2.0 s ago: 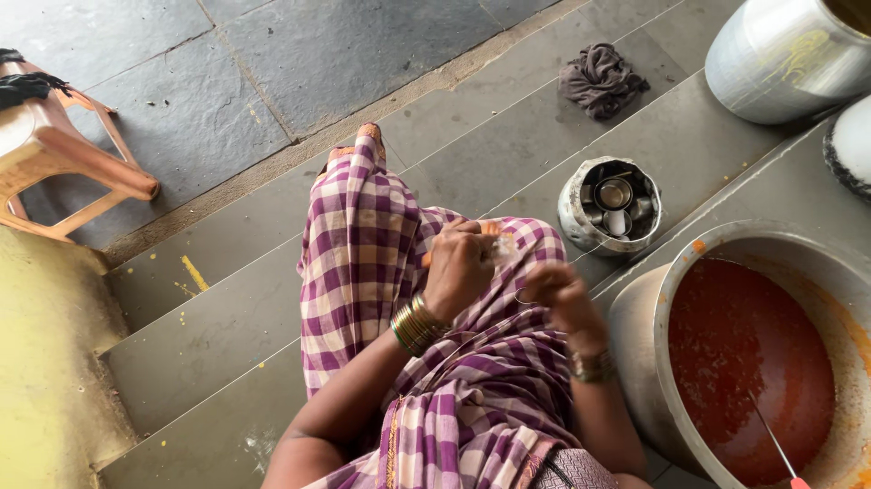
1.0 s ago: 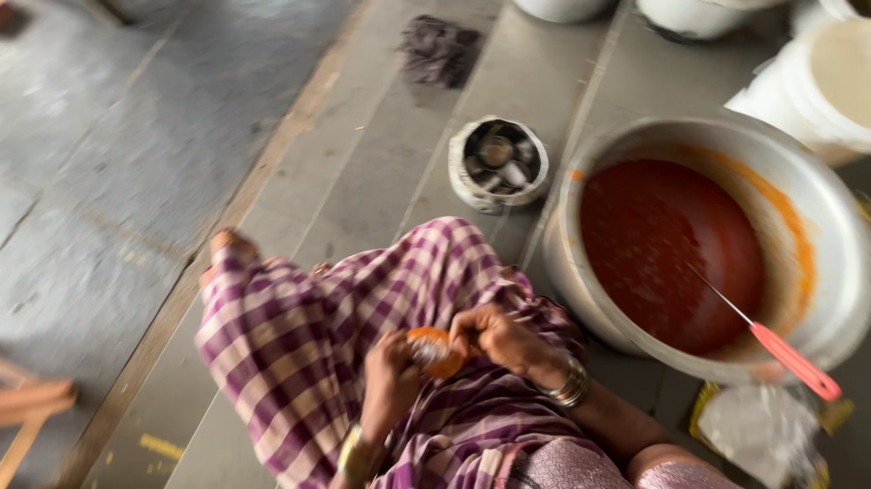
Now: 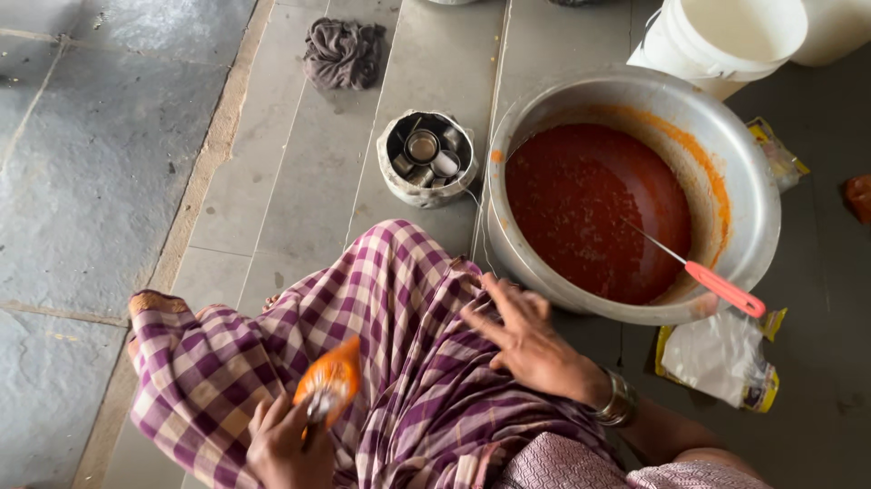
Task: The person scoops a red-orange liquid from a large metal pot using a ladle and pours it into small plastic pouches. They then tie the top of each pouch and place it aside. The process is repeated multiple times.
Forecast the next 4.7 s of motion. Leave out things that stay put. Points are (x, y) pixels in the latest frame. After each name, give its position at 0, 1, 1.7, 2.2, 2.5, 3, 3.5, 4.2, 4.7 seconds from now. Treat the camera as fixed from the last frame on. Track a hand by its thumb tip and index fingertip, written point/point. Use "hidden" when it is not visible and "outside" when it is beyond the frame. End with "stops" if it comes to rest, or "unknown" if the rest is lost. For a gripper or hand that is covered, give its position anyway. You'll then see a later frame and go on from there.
small plastic pouch of orange sauce: (331, 379) (592, 392) (641, 410) (701, 435) (747, 450) stops
small clear plastic pouch: hidden hidden hidden hidden hidden (708, 342) (761, 291) (369, 309) (365, 284)
thin white thread: (480, 234) (603, 341) (598, 329) (555, 297) (525, 275) (478, 240) stops
left hand: (325, 413)/(318, 395) (576, 388)/(594, 370) (549, 388)/(561, 366) (543, 383)/(550, 359) (519, 357)/(530, 337) (460, 324)/(469, 307) (425, 310)/(432, 285) (327, 306)/(315, 277) (326, 298)/(300, 279)
right hand: (486, 354)/(473, 329) (639, 404)/(638, 406) (666, 422)/(664, 416) (742, 449)/(745, 447) (753, 411)/(771, 400) (703, 341)/(704, 340) (735, 299)/(737, 291) (398, 276)/(379, 284) (408, 281)/(404, 275)

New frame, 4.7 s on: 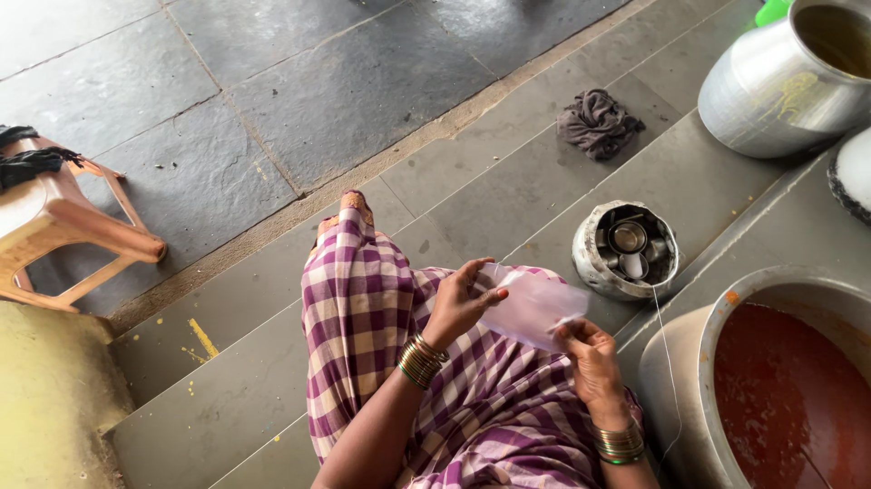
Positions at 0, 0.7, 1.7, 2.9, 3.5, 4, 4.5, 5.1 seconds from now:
small clear plastic pouch: (532, 307) (547, 292) (530, 294) (565, 308) (582, 320) (681, 391) (640, 340) (617, 327)
steel ladle with pink handle: (818, 471) (818, 471) (818, 471) (818, 471) (818, 471) outside outside (795, 451)
left hand: (505, 293)/(492, 261) (554, 330)/(535, 272) (513, 298)/(506, 293) (537, 317)/(535, 279) (549, 326)/(587, 327) (640, 381)/(677, 362) (613, 317)/(622, 301) (594, 302)/(602, 294)
right hand: (561, 333)/(562, 326) (548, 321)/(563, 312) (546, 318)/(565, 307) (620, 330)/(623, 319) (620, 351)/(651, 350) outside outside (805, 488)/outside

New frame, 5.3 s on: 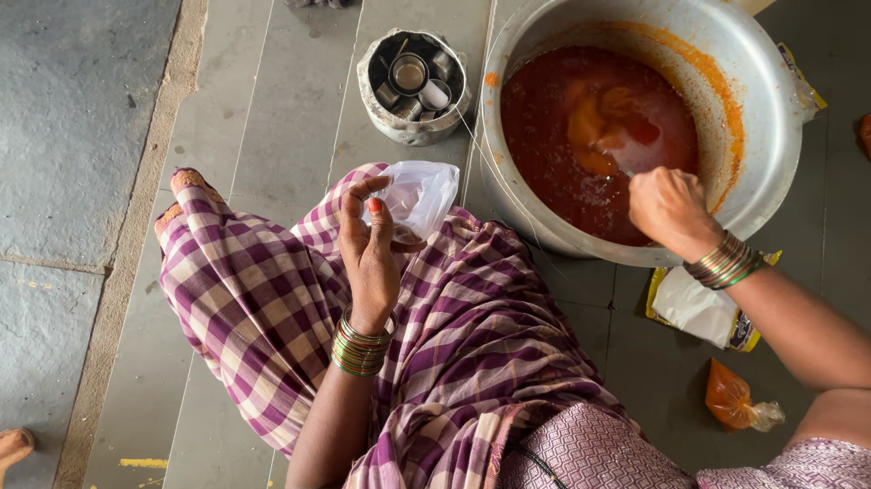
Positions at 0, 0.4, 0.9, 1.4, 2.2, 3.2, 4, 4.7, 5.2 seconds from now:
small clear plastic pouch: (415, 200) (421, 197) (424, 185) (449, 168) (476, 155) (550, 100) (554, 100) (543, 94) (541, 90)
steel ladle with pink handle: (629, 173) (603, 188) (618, 179) (636, 169) (651, 177) (757, 144) (740, 110) (678, 155) (698, 148)
left hand: (373, 198)/(386, 180) (373, 195)/(390, 177) (382, 182)/(395, 166) (420, 175)/(419, 150) (477, 168)/(449, 134) (560, 124)/(524, 66) (574, 120)/(533, 77) (566, 116)/(510, 71) (560, 117)/(514, 70)
right hand: (646, 191)/(649, 202) (637, 206)/(633, 208) (660, 207)/(656, 198) (670, 204)/(671, 191) (682, 210)/(686, 196) (857, 214)/(829, 204) (822, 190)/(826, 167) (782, 243)/(758, 214) (752, 213)/(753, 198)

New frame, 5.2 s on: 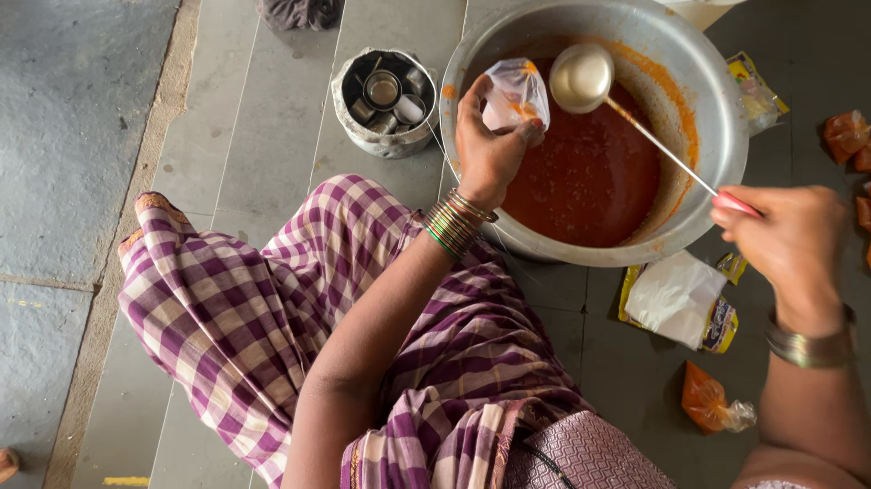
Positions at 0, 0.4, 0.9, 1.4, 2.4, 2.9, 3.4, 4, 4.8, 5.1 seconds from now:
small clear plastic pouch: (514, 96) (518, 98) (518, 106) (527, 116) (539, 109) (554, 122) (554, 134) (569, 147) (573, 144) (564, 148)
steel ladle with pink handle: (664, 149) (615, 190) (678, 166) (686, 126) (681, 158) (623, 212) (633, 208) stops
left hand: (533, 122)/(489, 77) (532, 126)/(493, 76) (531, 134)/(495, 83) (540, 139)/(506, 91) (551, 136)/(518, 81) (563, 152)/(537, 84) (559, 165)/(543, 98) (562, 179)/(562, 122) (516, 133)/(536, 118) (509, 130)/(526, 117)
right hand: (718, 211)/(719, 197) (653, 213)/(650, 205) (743, 220)/(741, 204) (764, 199)/(769, 176) (737, 216)/(736, 198) (648, 239)/(663, 247) (623, 129)/(623, 126) (604, 105)/(604, 113) (628, 92)/(628, 102) (624, 96)/(620, 104)

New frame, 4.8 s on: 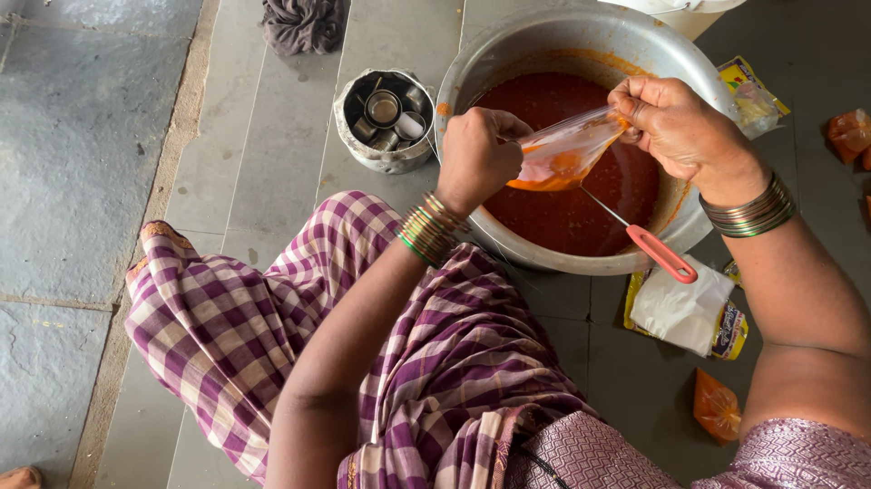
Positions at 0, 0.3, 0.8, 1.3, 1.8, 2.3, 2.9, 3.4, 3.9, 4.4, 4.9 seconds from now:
small clear plastic pouch: (563, 152) (554, 157) (565, 146) (544, 153) (437, 194) (381, 191) (371, 214) (365, 237) (405, 219) (391, 212) (395, 226)
thin white thread: (434, 152) (434, 152) (434, 152) (434, 152) (434, 152) (434, 152) (434, 152) (434, 152) (434, 152) (434, 152) (470, 191)
left hand: (506, 143)/(525, 129) (499, 141)/(515, 128) (529, 131)/(539, 124) (514, 135)/(517, 127) (404, 170)/(403, 162) (372, 174)/(369, 169) (363, 207)/(354, 165) (368, 220)/(381, 201) (403, 228)/(415, 213) (381, 213)/(369, 228) (378, 227)/(369, 234)
right hand: (616, 101)/(616, 110) (612, 104)/(608, 112) (619, 91)/(620, 100) (569, 180)/(598, 92) (475, 165)/(470, 157) (384, 185)/(374, 172) (376, 195)/(366, 191) (368, 208)/(346, 213) (427, 208)/(417, 191) (554, 289)/(560, 280) (530, 276)/(531, 276)

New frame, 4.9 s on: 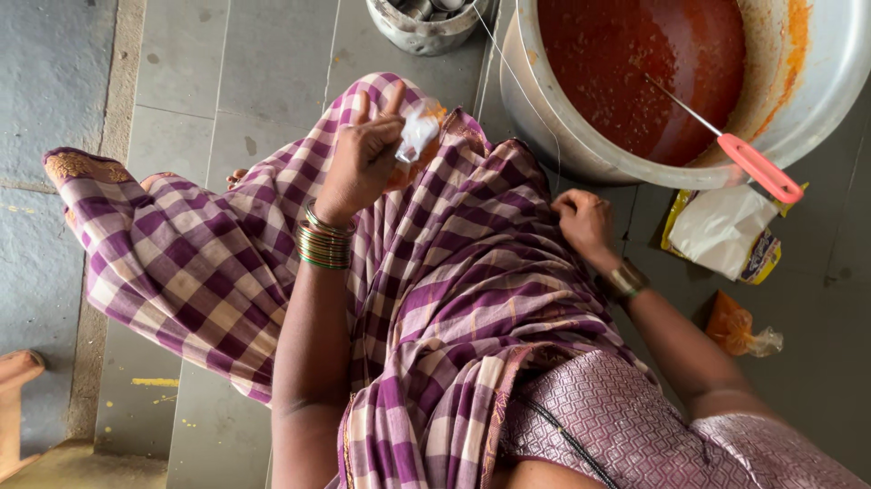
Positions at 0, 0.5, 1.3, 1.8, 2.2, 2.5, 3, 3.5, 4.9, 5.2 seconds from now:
small clear plastic pouch: (415, 144) (410, 157) (404, 168) (343, 83) (414, 113) (239, 77) (239, 86) (250, 85) (290, 137) (318, 208)
thin white thread: (529, 103) (452, 65) (333, 107) (396, 78) (414, 40) (381, 80) (391, 87) (367, 79) (379, 94) (384, 84)
left hand: (394, 145)/(384, 153) (409, 168)/(415, 160) (404, 184)/(408, 158) (338, 88)/(330, 98) (354, 123)/(341, 137) (281, 117)/(292, 122) (285, 126)/(301, 126) (275, 146)/(288, 153) (310, 176)/(317, 176) (293, 193)/(310, 195)
right hand: (557, 203)/(558, 203) (500, 86)/(502, 95) (418, 99)/(423, 103) (439, 144)/(418, 130) (374, 154)/(364, 148) (397, 204)/(397, 215) (392, 203)/(373, 191) (388, 209)/(385, 225) (403, 221)/(395, 225) (409, 170)/(418, 179)

